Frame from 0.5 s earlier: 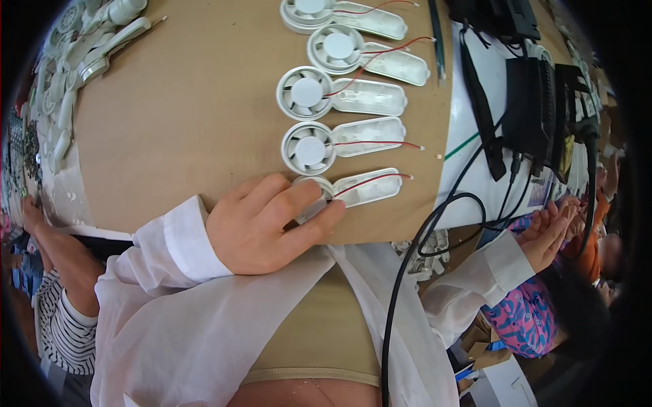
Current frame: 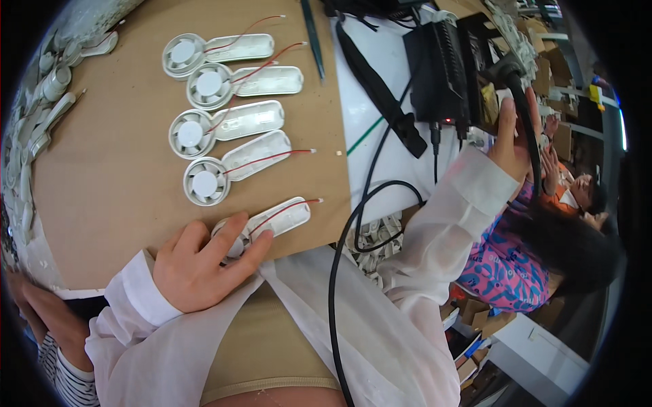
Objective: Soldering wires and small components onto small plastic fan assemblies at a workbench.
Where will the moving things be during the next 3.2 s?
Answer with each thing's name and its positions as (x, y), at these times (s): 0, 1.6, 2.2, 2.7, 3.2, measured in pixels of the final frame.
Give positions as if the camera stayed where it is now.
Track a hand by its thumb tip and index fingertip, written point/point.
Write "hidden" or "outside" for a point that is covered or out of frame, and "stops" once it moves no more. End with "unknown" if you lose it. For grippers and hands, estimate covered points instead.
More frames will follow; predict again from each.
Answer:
black soldering iron: (506, 71) (329, 215) (300, 220) (295, 221) (291, 222)
white plastic fan assembly with red wire: (259, 226) (226, 230) (223, 228) hidden hidden
left hand: (234, 245)/(254, 231) (212, 242)/(216, 234) (210, 242)/(212, 234) unknown
right hand: (510, 104)/(523, 92) (341, 206)/(327, 207) (306, 216)/(300, 213) unknown

